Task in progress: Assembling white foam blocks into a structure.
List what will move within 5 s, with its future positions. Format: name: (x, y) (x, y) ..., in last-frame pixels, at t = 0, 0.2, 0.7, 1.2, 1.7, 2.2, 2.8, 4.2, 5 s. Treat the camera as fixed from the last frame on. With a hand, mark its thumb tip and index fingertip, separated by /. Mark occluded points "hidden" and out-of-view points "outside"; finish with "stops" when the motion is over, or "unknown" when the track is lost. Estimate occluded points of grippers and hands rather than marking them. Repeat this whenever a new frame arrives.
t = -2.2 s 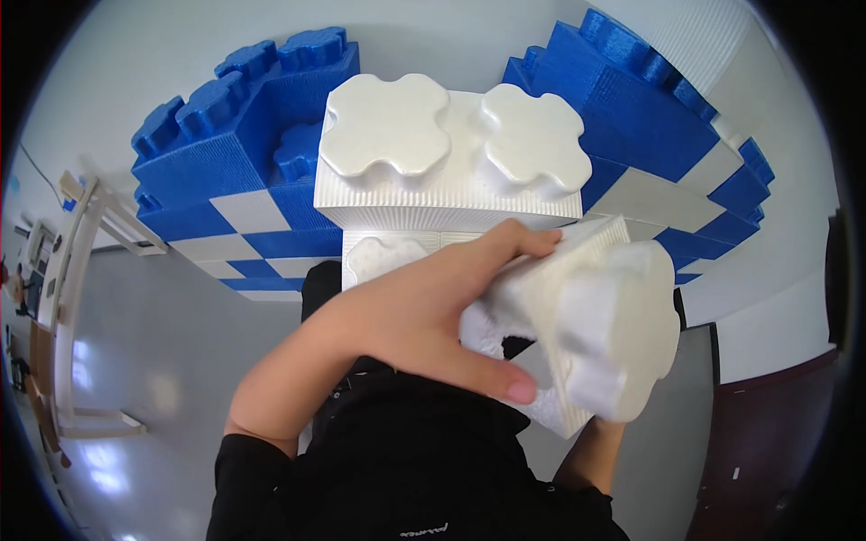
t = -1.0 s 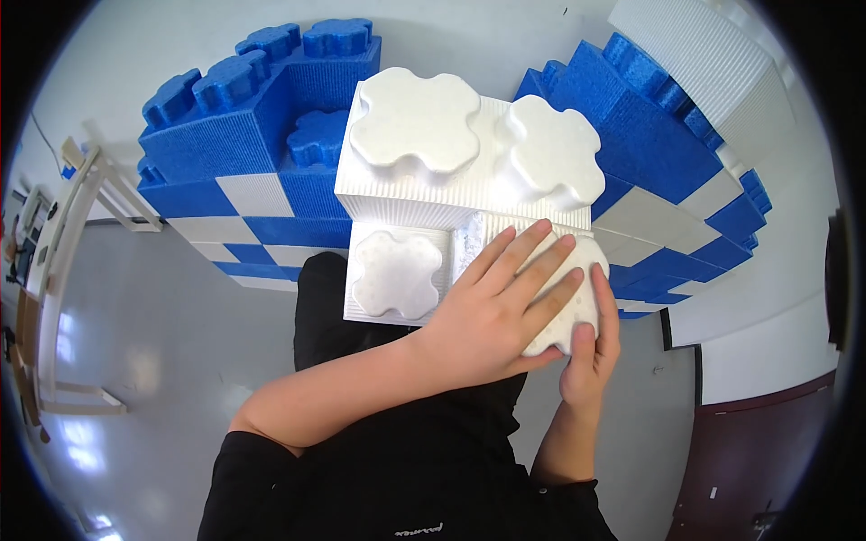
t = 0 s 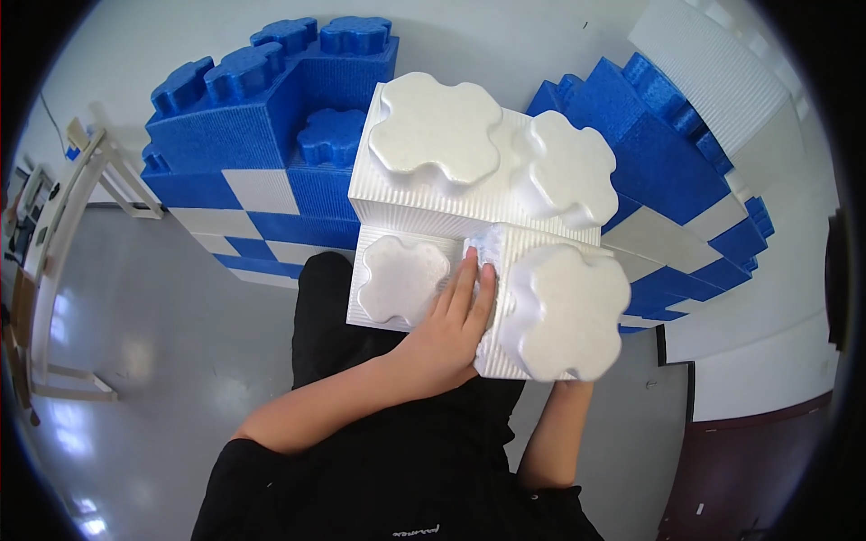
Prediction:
small white single-stud foam block: (552, 304) (576, 337) (464, 359) (469, 314) (438, 289) (389, 276) (405, 277) (403, 272) (390, 280)
left hand: (475, 355)/(493, 272) (490, 379)/(517, 285) (394, 310)/(386, 278) (376, 441)/(376, 239) (321, 326)/(311, 187) (360, 377)/(304, 215) (379, 364)/(343, 237) (388, 347)/(356, 238) (367, 355)/(316, 244)
right hand: (585, 306)/(586, 270) (592, 373)/(601, 323) (519, 452)/(522, 407) (481, 386)/(564, 331) (449, 380)/(503, 348) (427, 369)/(443, 340) (437, 360)/(461, 337) (404, 339)/(472, 236) outside/(445, 532)

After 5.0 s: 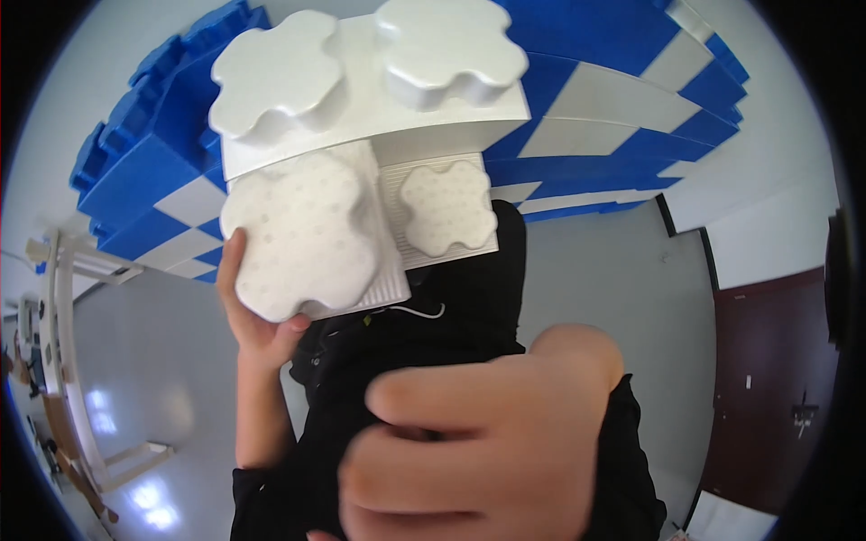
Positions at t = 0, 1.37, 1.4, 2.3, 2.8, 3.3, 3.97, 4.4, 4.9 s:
small white single-stud foam block: (311, 237) (342, 230) (342, 229) (461, 296) (465, 386) (526, 353) (621, 368) (622, 371) (527, 230)
left hand: (308, 322)/(235, 232) (281, 260)/(299, 230) (283, 263)/(300, 231) (355, 343)/(327, 241) (357, 332)/(408, 238) (347, 294)/(370, 276) (354, 331)/(363, 305) (357, 330)/(364, 305) (453, 423)/(390, 277)
right hand: outside/(350, 519) (418, 215)/(394, 175) (420, 217)/(395, 177) (486, 211)/(442, 169) (573, 211)/(505, 198) (582, 240)/(544, 248) (630, 281)/(602, 257) (636, 272)/(604, 258) (680, 220)/(628, 198)

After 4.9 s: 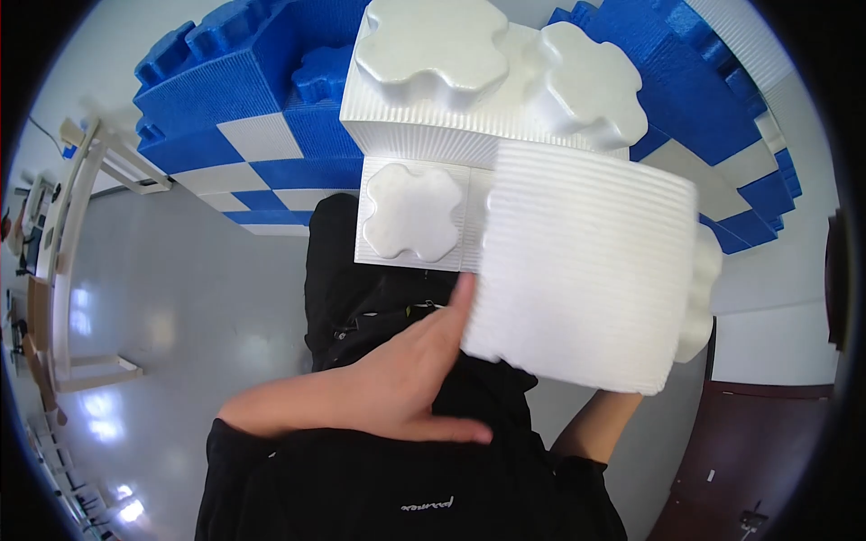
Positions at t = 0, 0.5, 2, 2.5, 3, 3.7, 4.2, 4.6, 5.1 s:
small white single-stud foam block: (593, 270) (584, 308) (569, 234) (568, 243) (564, 236) (561, 233) (558, 246) stops
left hand: (482, 429)/(474, 275) (530, 343)/(479, 212) (547, 303)/(578, 223) (517, 283)/(561, 226) (466, 195)/(502, 139) (434, 244)/(435, 184) (436, 261)/(433, 193) unknown
right hand: (711, 301)/(673, 269) (695, 366)/(681, 298) (595, 276)/(624, 214) (592, 291)/(620, 230) (589, 276)/(620, 222) (512, 271)/(591, 185) (511, 278)/(595, 203) stops

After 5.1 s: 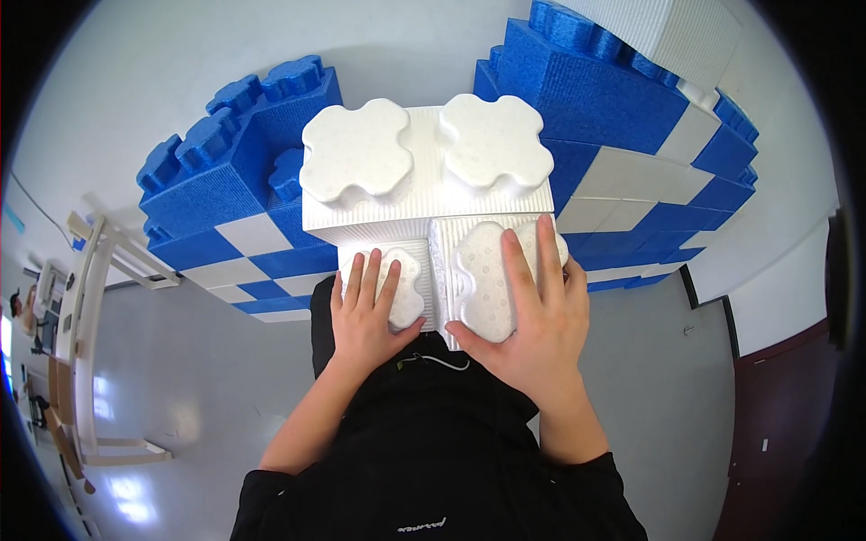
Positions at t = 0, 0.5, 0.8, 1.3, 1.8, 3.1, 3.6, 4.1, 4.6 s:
small white single-stud foam block: (495, 280) (496, 280) (496, 280) (496, 278) (530, 293) (455, 370) (416, 320) (369, 287) (368, 286)
right hand: (462, 319)/(513, 235) (461, 320)/(513, 235) (463, 319)/(515, 234) (472, 316)/(519, 238) (558, 372)/(658, 226) (633, 322)/(585, 262) (485, 376)/(487, 273) (420, 327)/(432, 249) (405, 311)/(424, 241)

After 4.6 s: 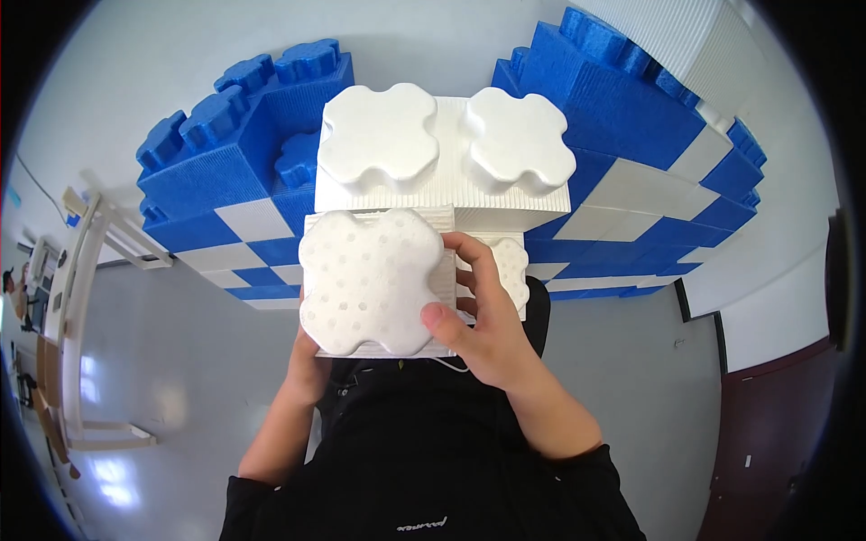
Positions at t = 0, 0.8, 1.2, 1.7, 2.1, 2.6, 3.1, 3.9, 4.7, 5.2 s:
small white single-stud foam block: (377, 283) (379, 275) (374, 275) (374, 276) (378, 274) (382, 281) (377, 284) (365, 287) (373, 290) (358, 348)
left hand: (304, 325)/(334, 288) (307, 319)/(334, 281) (301, 318)/(326, 281) (301, 321)/(333, 285) (306, 321)/(337, 283) (306, 264)/(340, 255) (309, 286)/(335, 265) (293, 288)/(323, 271) (290, 308)/(312, 278) (349, 334)/(359, 293)
right hand: (422, 313)/(441, 241) (421, 300)/(440, 236) (412, 298)/(433, 238) (406, 305)/(433, 243) (415, 300)/(439, 236) (454, 255)/(437, 232) (432, 274)/(441, 231) (420, 281)/(446, 231) (439, 287)/(447, 237) (430, 378)/(462, 271)

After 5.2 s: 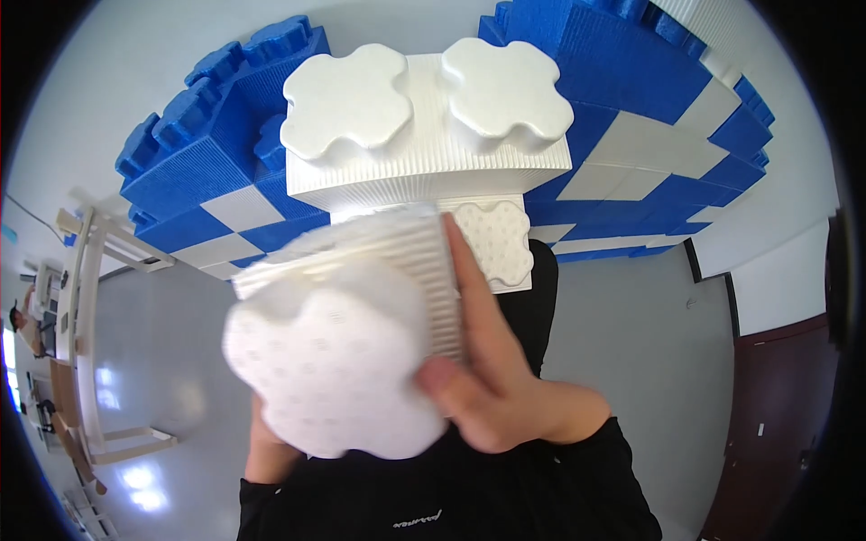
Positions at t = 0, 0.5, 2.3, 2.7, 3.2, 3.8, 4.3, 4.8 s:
small white single-stud foam block: (345, 338) (548, 263) (524, 240) (517, 242) (510, 248) (504, 246) stops
left hand: (337, 322)/(347, 275) (510, 272)/(447, 217) (457, 250)/(437, 221) (414, 267)/(402, 217) (411, 274)/(399, 223) (399, 283)/(397, 225) stops
right hand: (417, 371)/(448, 245) (630, 257)/(604, 224) (574, 228)/(565, 204) (574, 226)/(562, 205) (568, 230)/(548, 213) stops

